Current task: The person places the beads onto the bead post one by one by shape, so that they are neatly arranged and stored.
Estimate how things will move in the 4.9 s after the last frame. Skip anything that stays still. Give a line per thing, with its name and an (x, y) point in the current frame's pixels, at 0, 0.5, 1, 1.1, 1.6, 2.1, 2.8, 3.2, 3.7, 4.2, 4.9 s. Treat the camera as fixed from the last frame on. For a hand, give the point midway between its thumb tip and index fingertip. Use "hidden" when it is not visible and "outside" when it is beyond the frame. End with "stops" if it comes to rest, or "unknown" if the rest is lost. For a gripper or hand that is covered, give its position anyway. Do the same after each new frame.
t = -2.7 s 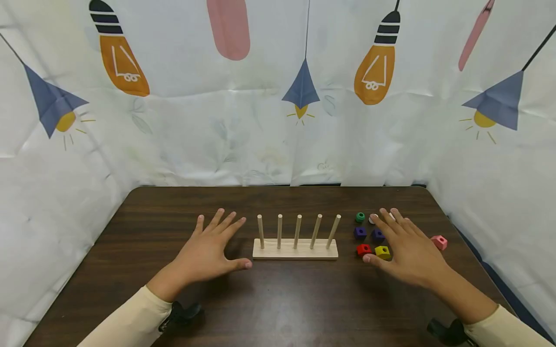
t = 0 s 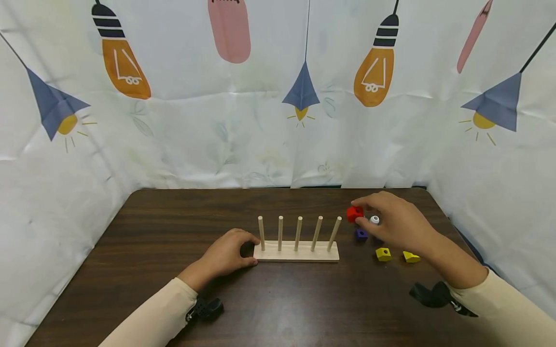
red block bead: (354, 214) (341, 209) (326, 209) (323, 208) (310, 209) (296, 210) (277, 212) (266, 212) (259, 214) (260, 219) (261, 229)
right hand: (349, 217) (335, 210) (319, 211) (316, 211) (302, 211) (287, 211) (268, 214) (257, 213) (250, 215) (249, 219) (262, 215)

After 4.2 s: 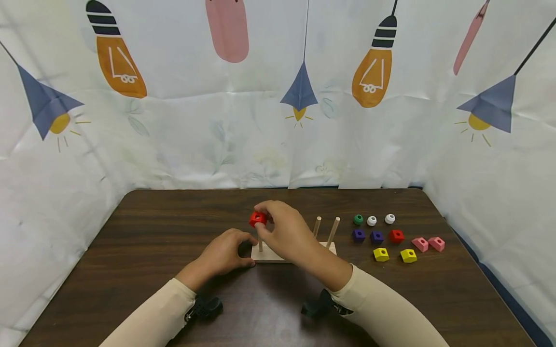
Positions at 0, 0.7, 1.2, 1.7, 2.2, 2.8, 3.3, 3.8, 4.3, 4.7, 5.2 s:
red block bead: (258, 220) (259, 230) (261, 245) (261, 249) stops
yellow block bead: (381, 254) (381, 254) (381, 254) (381, 254) (381, 254) (381, 254) (381, 254) (381, 253) (375, 249) (369, 239) (361, 227)
right hand: (247, 219) (260, 216) (262, 230) (261, 238) (277, 261) (331, 259) (367, 254) (372, 258) (368, 254) (364, 245) (356, 232)

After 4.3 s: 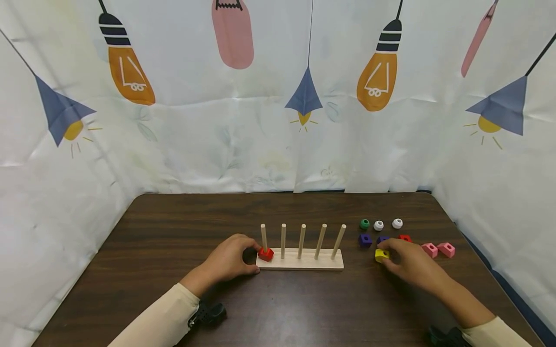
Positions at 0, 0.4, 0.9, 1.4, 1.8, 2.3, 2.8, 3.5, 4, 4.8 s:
yellow block bead: (381, 254) (374, 244) (366, 233) (360, 224) (350, 220) (333, 219) (320, 221) (304, 221) (293, 221) (273, 221)
right hand: (375, 260) (370, 250) (362, 237) (355, 227) (345, 223) (328, 223) (314, 224) (297, 225) (284, 225) (264, 224)

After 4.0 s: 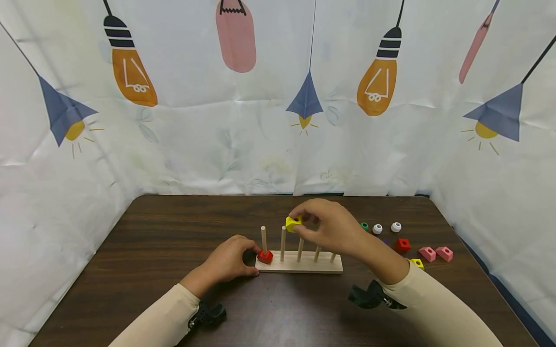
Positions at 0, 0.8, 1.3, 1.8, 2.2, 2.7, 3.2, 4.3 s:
yellow block bead: (294, 224) (274, 223) (265, 223) (261, 229) (263, 234) (264, 242) (264, 250) (265, 251)
right hand: (285, 227) (264, 226) (255, 226) (249, 232) (250, 227) (263, 226) (263, 236) (310, 283)

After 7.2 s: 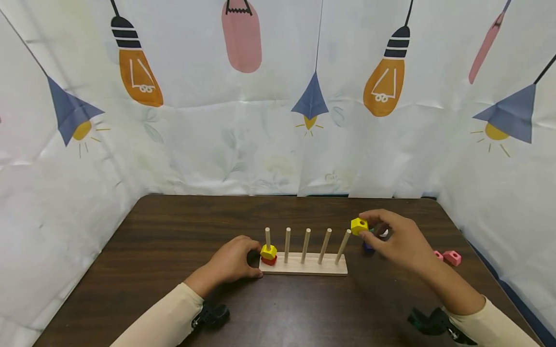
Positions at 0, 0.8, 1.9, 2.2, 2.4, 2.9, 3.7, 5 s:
yellow block bead: (359, 227) (328, 220) (285, 223) (278, 222) (273, 224) (267, 226) (268, 236) (268, 245)
right hand: (356, 229) (324, 224) (279, 226) (269, 225) (264, 226) (258, 228) (267, 224) (285, 273)

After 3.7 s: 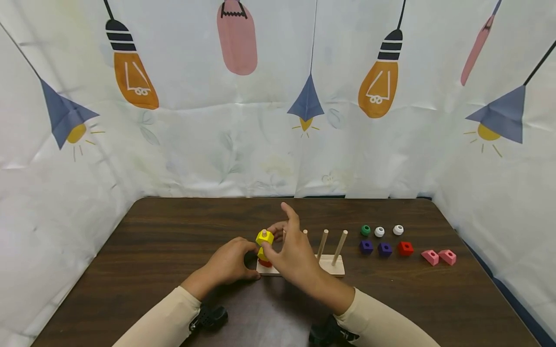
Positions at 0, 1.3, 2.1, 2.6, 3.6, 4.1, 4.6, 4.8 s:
purple cube bead: (366, 247) (366, 247) (366, 247) (367, 247) (357, 237) (351, 221) (338, 216) (329, 217)
right hand: (263, 226) (283, 275) (340, 273) (359, 253) (353, 242) (348, 226) (334, 221) (324, 222)

